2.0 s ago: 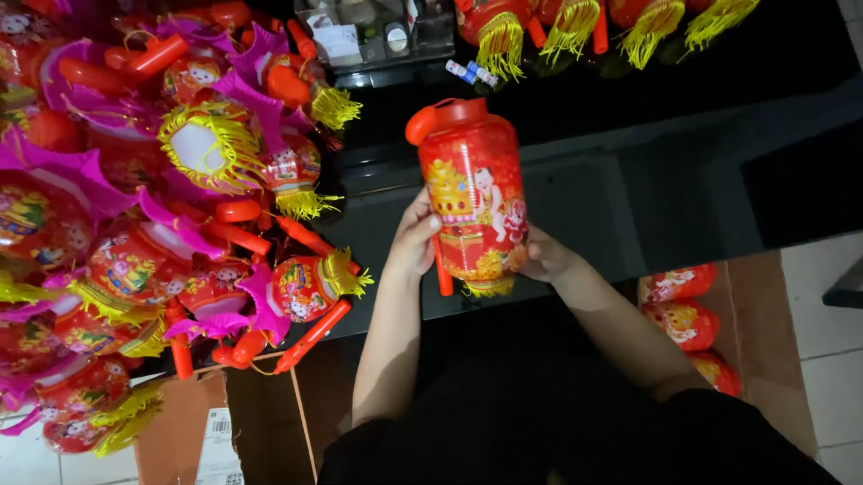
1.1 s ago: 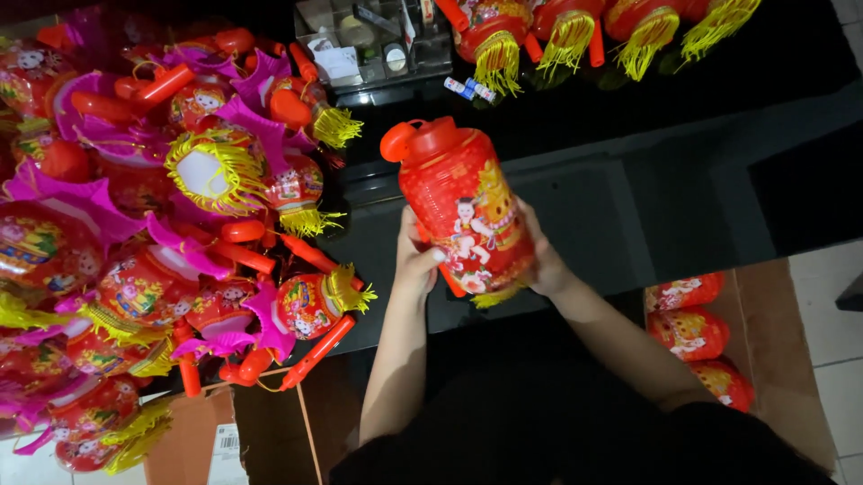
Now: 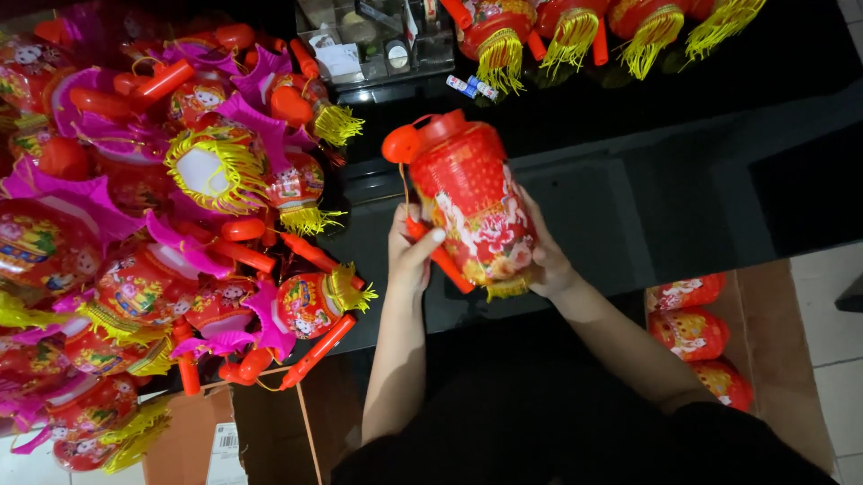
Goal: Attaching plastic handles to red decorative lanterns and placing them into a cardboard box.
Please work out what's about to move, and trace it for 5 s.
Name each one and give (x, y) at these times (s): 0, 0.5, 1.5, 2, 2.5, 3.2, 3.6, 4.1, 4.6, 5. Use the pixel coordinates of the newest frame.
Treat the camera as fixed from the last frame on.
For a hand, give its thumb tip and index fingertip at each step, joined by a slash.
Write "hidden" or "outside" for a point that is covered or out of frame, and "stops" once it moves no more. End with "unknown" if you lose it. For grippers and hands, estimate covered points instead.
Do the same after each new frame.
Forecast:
red cylindrical lantern with yellow tassel: (472, 202) (458, 214) (451, 185) (439, 165) (474, 183) (420, 220) (436, 218) (362, 187) stops
red plastic tube handle: (440, 256) (440, 255) (440, 254) (433, 244) (440, 251) (522, 213) (566, 175) (535, 174) (516, 170) (520, 176)
left hand: (443, 236)/(419, 221) (448, 240)/(425, 200) (460, 228)/(423, 207) (449, 217)/(413, 192) (471, 203)/(438, 209) (482, 159)/(495, 157) (517, 184)/(495, 160) (513, 158)/(513, 128) (499, 156)/(502, 140) (488, 152)/(491, 142)
right hand: (541, 257)/(514, 188) (518, 282)/(521, 203) (452, 280)/(476, 215) (485, 291)/(484, 248) (494, 255)/(515, 172) (587, 229)/(532, 189) (561, 193)/(564, 174) (547, 179)/(538, 179) (540, 186)/(534, 200) (536, 194)/(546, 192)

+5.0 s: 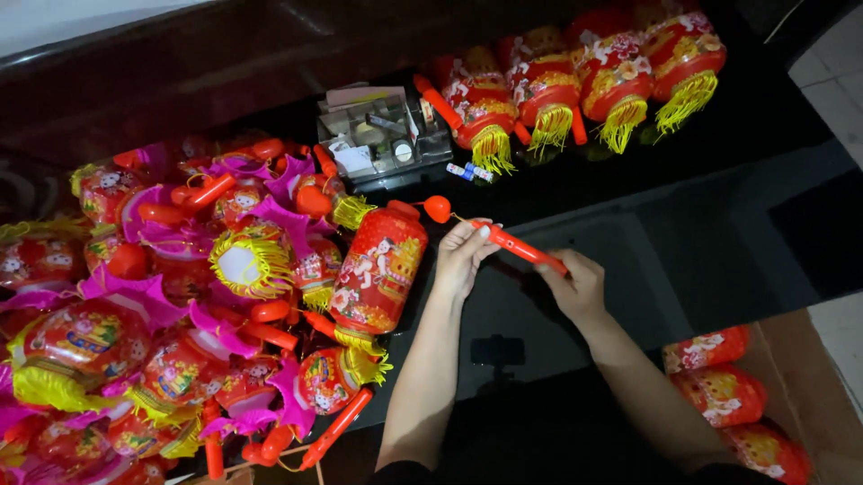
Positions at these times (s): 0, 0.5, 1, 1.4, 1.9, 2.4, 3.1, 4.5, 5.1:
red plastic tube handle: (519, 248) (514, 244) (514, 247) (514, 244) (516, 248) (526, 225) (463, 230) (466, 228) (454, 233)
blue and white battery: (460, 171) (460, 171) (460, 171) (460, 171) (460, 171) (460, 171) (460, 171) (460, 194) (477, 189)
left hand: (488, 230)/(490, 220) (481, 228)/(481, 219) (480, 229)/(479, 220) (480, 228)/(480, 219) (484, 228)/(483, 221) (468, 225)/(476, 219) (457, 216)/(461, 209) (462, 215)/(467, 208) (449, 213)/(460, 208)
right hand: (536, 264)/(546, 261) (556, 254)/(553, 263) (538, 262)/(540, 280) (552, 256)/(543, 263) (538, 261)/(532, 250) (543, 248)/(547, 227) (462, 191)/(462, 169) (468, 209)/(468, 198) (476, 222)/(470, 203)

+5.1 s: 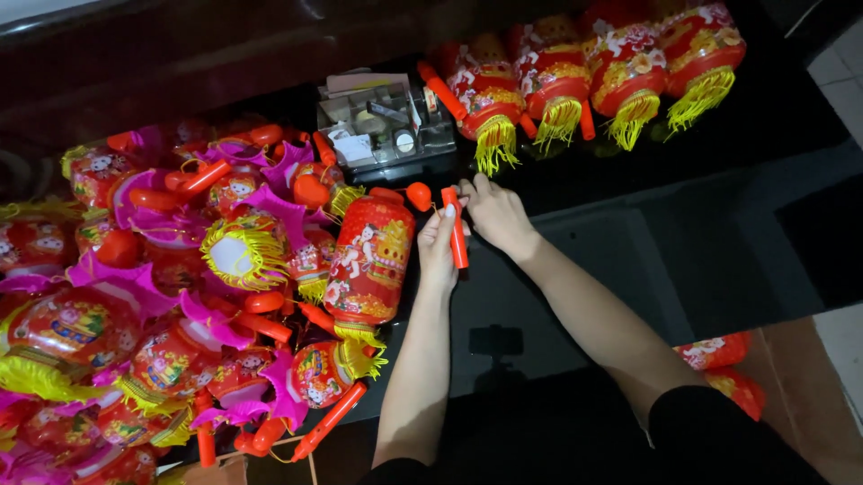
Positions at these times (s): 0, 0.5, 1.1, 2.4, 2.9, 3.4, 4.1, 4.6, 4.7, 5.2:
red plastic tube handle: (456, 228) (460, 226) (463, 221) (463, 221) (460, 219) (467, 217) (465, 208) (490, 226) (483, 226) (481, 233)
blue and white battery: hidden (496, 160) (511, 179) (507, 190) (496, 178) (488, 175) hidden hidden hidden hidden
left hand: (451, 207)/(462, 202) (457, 207)/(473, 196) (466, 215)/(463, 217) (473, 219)/(464, 218) (465, 211)/(462, 217) (471, 215)/(466, 219) (450, 215)/(460, 198) (444, 205)/(445, 203) (449, 205)/(449, 205) (462, 210)/(455, 197)
right hand: (478, 216)/(474, 197) (495, 166)/(486, 151) (491, 193)/(490, 178) (480, 205)/(480, 187) (498, 172)/(496, 154) (484, 176)/(493, 147) (466, 187)/(459, 183) (480, 232)/(473, 216) (476, 235)/(472, 211) (478, 238)/(476, 223)

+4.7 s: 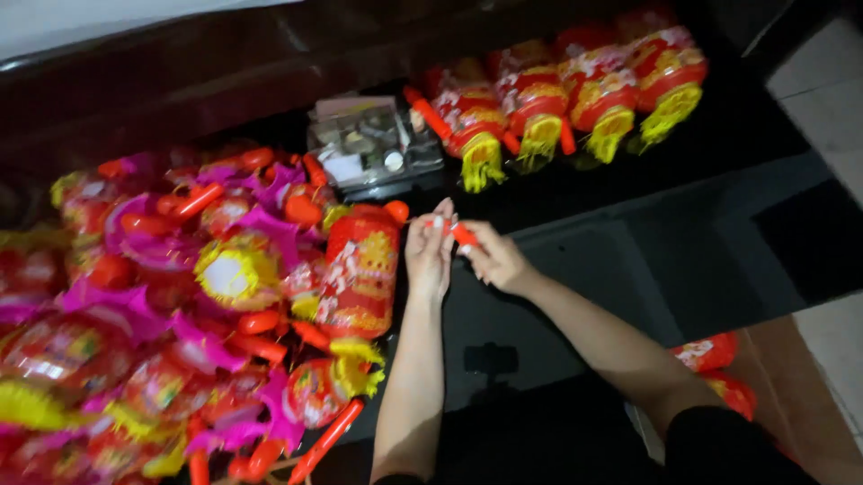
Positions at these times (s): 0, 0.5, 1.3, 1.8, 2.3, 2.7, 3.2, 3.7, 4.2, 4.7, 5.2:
red plastic tube handle: (472, 240) (471, 247) (473, 247) (472, 238) (475, 240) (474, 239) (486, 252) (482, 236) (479, 238) (489, 250) (481, 247)
left hand: (438, 220)/(438, 220) (451, 225)/(444, 212) (453, 222)/(446, 216) (449, 220)/(446, 211) (460, 223)/(452, 213) (462, 225)/(451, 212) stops
right hand: (466, 248)/(461, 225) (468, 251)/(465, 237) (465, 256)/(471, 245) (467, 247)/(468, 236) (467, 248)/(470, 238) (470, 247)/(475, 238) (476, 237)/(476, 249) (475, 247)/(479, 235) (477, 248)/(475, 239) (478, 240)/(479, 241) (471, 237)/(458, 236)

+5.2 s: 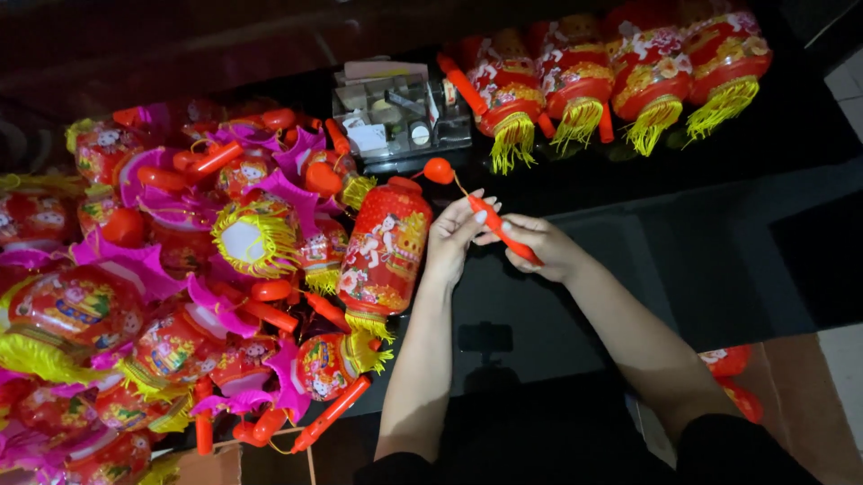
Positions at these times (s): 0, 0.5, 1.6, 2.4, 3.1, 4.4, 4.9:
red plastic tube handle: (507, 233) (509, 236) (493, 244) (502, 243) (500, 236) (501, 237) (484, 218)
left hand: (485, 214)/(481, 190) (485, 214)/(481, 192) (486, 221)/(478, 210) (484, 212)/(496, 197) (488, 217)/(498, 199) (490, 217)/(500, 201) (466, 210)/(471, 193)
right hand: (499, 222)/(483, 219) (506, 220)/(493, 238) (481, 249)/(477, 240) (496, 222)/(496, 248) stops

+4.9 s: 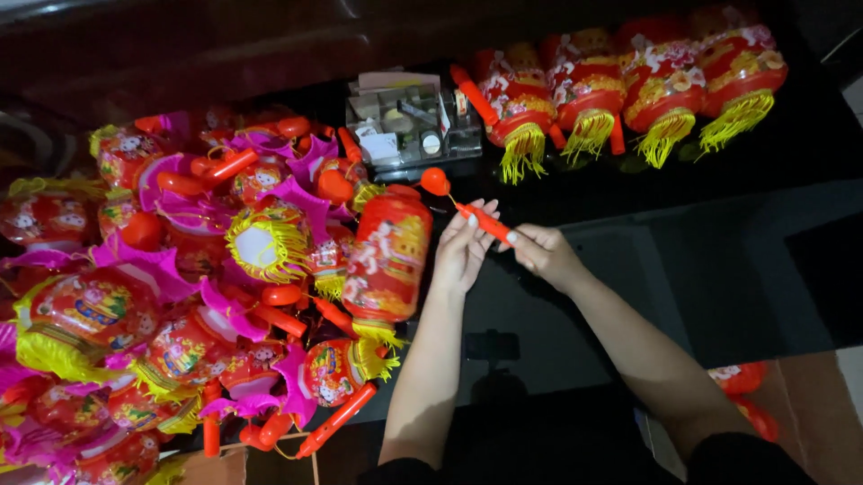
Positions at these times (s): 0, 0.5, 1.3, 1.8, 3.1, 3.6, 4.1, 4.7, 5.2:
red plastic tube handle: (495, 228) (498, 224) (503, 219) (501, 221) (495, 223) (500, 226) (513, 222) (502, 237) (497, 234)
left hand: (477, 219)/(482, 202) (471, 215)/(474, 200) (472, 220)/(473, 203) (462, 214)/(468, 207) stops
right hand: (511, 233)/(510, 253) (519, 227)/(529, 249) (537, 217)/(539, 235) (523, 229)/(531, 220) (524, 223)/(541, 254) (516, 235)/(534, 234) (513, 238)/(527, 233) (506, 256)/(504, 251) (507, 248)/(522, 242)

